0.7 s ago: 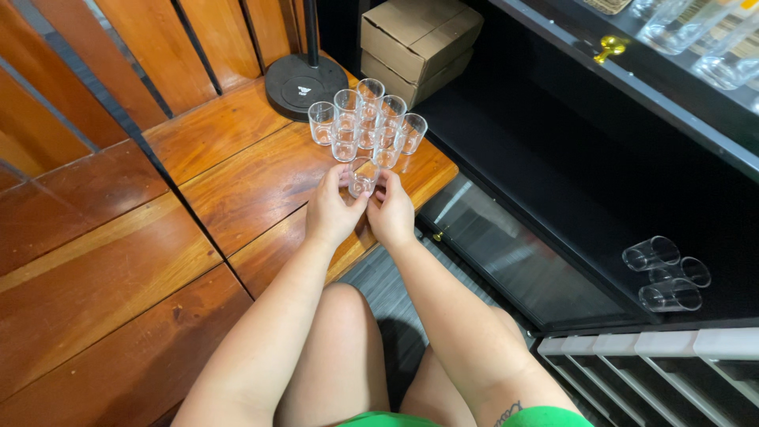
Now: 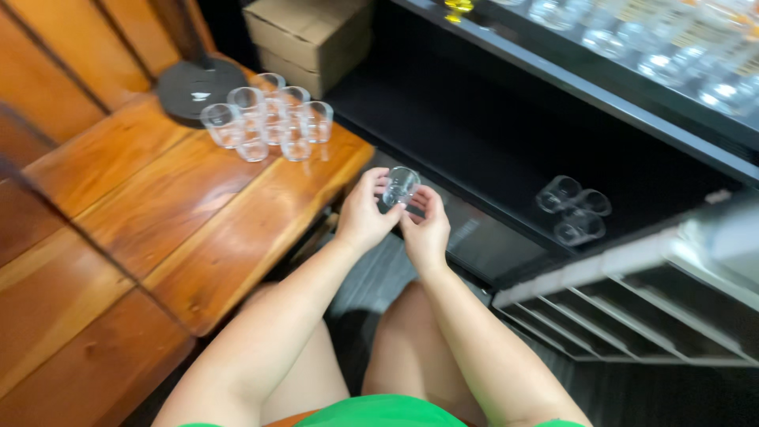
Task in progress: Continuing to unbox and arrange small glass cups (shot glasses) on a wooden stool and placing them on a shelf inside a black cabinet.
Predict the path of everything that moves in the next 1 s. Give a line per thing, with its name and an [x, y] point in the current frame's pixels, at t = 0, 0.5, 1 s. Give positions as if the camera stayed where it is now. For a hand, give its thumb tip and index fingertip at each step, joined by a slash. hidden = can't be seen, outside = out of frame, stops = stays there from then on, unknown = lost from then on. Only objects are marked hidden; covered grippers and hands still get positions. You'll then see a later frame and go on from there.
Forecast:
clear shot glass: [400, 187] [522, 209] [547, 212]
left hand: [403, 208]/[386, 172] [525, 229]/[516, 198] [552, 230]/[542, 202]
right hand: [400, 210]/[416, 188] [513, 224]/[536, 217] [537, 226]/[556, 221]

